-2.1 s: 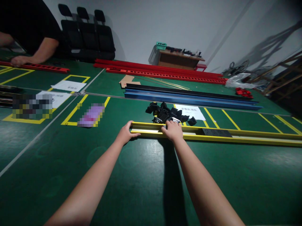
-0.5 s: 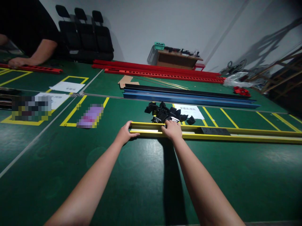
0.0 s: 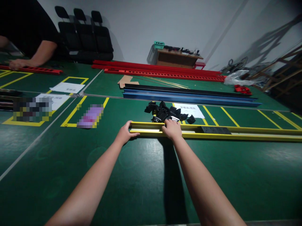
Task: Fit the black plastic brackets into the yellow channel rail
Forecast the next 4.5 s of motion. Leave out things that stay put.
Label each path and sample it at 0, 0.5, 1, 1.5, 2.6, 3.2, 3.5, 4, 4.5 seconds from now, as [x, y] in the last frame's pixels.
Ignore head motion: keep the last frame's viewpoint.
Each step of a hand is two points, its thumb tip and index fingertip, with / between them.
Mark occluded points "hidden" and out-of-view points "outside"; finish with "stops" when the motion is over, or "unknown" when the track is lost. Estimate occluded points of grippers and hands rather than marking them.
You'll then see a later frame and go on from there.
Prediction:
right hand: [164, 126]/[165, 125] [163, 126]/[165, 125] [164, 125]/[165, 125] [166, 126]/[165, 125] [167, 127]/[173, 124] stops

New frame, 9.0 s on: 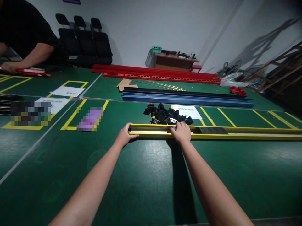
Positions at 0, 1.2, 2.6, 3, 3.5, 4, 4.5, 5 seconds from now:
black plastic bracket: [173, 129] [175, 129] [178, 129] [178, 129] [179, 129] [180, 129] [181, 129] [183, 129]
right hand: [172, 127]/[177, 127] [174, 127]/[177, 126] [177, 127]/[181, 127] [177, 128]/[180, 126] [177, 128]/[180, 126] stops

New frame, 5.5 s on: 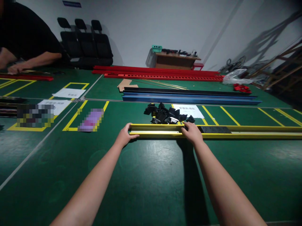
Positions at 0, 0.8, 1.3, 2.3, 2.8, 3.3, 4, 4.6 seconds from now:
black plastic bracket: [185, 129] [196, 128] hidden hidden [198, 129] stops
black plastic bracket: hidden hidden hidden [192, 114] [139, 131] [126, 130] stops
left hand: [139, 136]/[133, 124] [139, 136]/[133, 124] [139, 136]/[133, 124] [131, 122]/[131, 120] [139, 127]/[140, 124] [124, 124]/[126, 127] [126, 124]/[129, 127] [127, 125]/[129, 128]
right hand: [182, 128]/[183, 123] [191, 129]/[194, 121] [204, 124]/[206, 120] [191, 114]/[187, 111] [149, 140]/[144, 137] [144, 125]/[145, 123] [143, 125]/[146, 127] [143, 125]/[146, 127]

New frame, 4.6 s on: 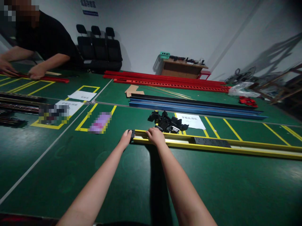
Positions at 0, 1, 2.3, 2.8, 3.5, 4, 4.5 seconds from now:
left hand: [132, 130]/[134, 133] [139, 134]/[136, 127] [138, 140]/[138, 131] stops
right hand: [146, 131]/[149, 134] [147, 132]/[149, 133] [135, 134]/[140, 132] [134, 133]/[140, 132] [136, 133]/[140, 132] stops

